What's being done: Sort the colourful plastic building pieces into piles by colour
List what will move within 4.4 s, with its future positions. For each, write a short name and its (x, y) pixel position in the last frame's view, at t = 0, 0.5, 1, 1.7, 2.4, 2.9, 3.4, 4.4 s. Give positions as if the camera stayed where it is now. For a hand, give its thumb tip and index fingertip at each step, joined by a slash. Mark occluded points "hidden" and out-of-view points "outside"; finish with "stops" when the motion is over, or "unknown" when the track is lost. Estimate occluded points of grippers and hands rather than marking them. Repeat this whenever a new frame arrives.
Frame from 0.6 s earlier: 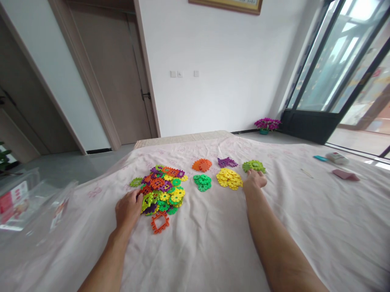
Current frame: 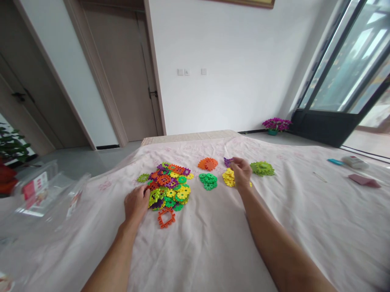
yellow gear piece: (182, 193) (182, 194) (189, 183) hidden hidden hidden hidden hidden
yellow gear piece: hidden hidden (185, 190) (185, 190) (184, 190) (184, 190) (210, 170) hidden
right hand: (231, 164)/(233, 160) (184, 200)/(180, 193) (192, 182)/(190, 184) (233, 165)/(230, 163) (183, 195)/(179, 188) (186, 186)/(184, 187) (215, 167)/(212, 167) (190, 194)/(184, 189)

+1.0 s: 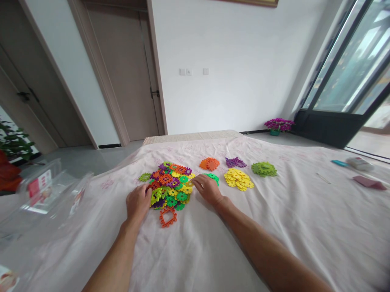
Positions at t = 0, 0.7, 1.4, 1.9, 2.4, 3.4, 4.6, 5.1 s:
yellow gear piece: (187, 190) (187, 190) (186, 189) (186, 189) (212, 170) hidden hidden hidden
right hand: (193, 182)/(191, 183) (235, 165)/(232, 164) (185, 194)/(180, 187) (188, 186)/(186, 187) (217, 167)/(214, 167) (191, 193)/(186, 189) (200, 182)/(195, 181) (190, 192)/(187, 192)

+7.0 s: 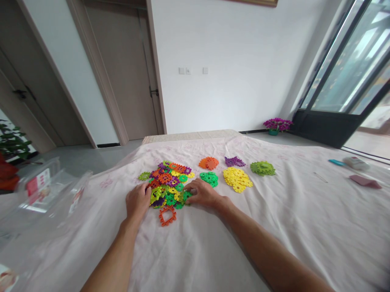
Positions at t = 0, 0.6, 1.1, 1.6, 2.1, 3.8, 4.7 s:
green gear piece: (186, 197) (187, 190) (196, 181) (195, 176) stops
lime square frame piece: hidden (185, 195) (185, 195) (185, 195) (185, 193) hidden (289, 179)
right hand: (186, 203)/(184, 191) (190, 195)/(184, 189) (195, 182)/(192, 179) (188, 192)/(187, 186) (189, 194)/(186, 193) unknown

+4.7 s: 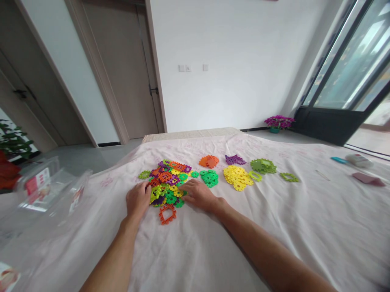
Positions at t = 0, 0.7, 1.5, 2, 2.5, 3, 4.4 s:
lime square frame piece: (255, 176) (255, 176) (255, 176) (254, 172) (265, 167) (266, 175) (266, 175)
yellow gear piece: (183, 193) (189, 183) hidden hidden hidden hidden hidden
green gear piece: hidden (183, 194) (183, 194) (183, 194) (183, 194) (183, 194) (188, 188)
right hand: (182, 199)/(178, 192) (191, 182)/(186, 180) (240, 164)/(236, 161) (251, 177)/(249, 170) (260, 168)/(270, 161) (216, 169)/(213, 168) (190, 186)/(186, 188)

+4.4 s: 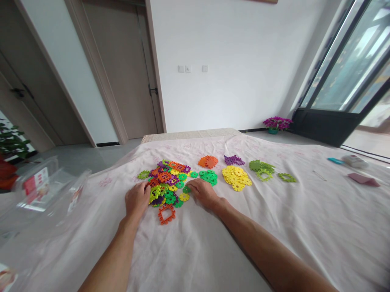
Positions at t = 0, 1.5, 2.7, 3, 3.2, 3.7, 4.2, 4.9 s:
yellow gear piece: (185, 197) (185, 197) (226, 167) hidden hidden hidden hidden hidden
green gear piece: (182, 177) (182, 177) (182, 177) (182, 177) (182, 177) (182, 177) (184, 180) (205, 172)
right hand: (189, 186)/(186, 188) (193, 183)/(191, 180) (231, 163)/(228, 162) (239, 163)/(236, 161) (219, 167)/(215, 165) (185, 190)/(181, 180) (183, 191)/(180, 181) (209, 170)/(205, 168)

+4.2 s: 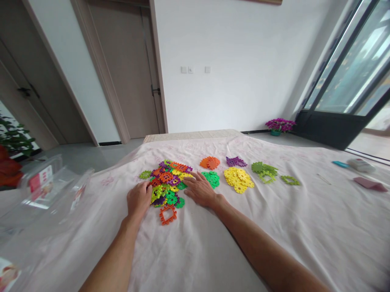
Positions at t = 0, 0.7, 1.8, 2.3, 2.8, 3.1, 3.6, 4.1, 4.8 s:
green gear piece: (186, 181) (207, 173) hidden hidden hidden hidden hidden hidden hidden
green gear piece: (182, 186) (182, 186) (181, 186) (184, 191) (207, 174) hidden hidden hidden hidden
green gear piece: (180, 203) (180, 203) (180, 203) (180, 203) (180, 203) (180, 203) (181, 202) (181, 201) (204, 176)
right hand: (185, 192)/(182, 182) (211, 172)/(207, 169) (183, 194)/(180, 184) (182, 195)/(184, 190) (209, 171)/(210, 178) (204, 174)/(203, 176) (180, 209)/(178, 199) (183, 207)/(178, 197) (204, 175)/(203, 177)

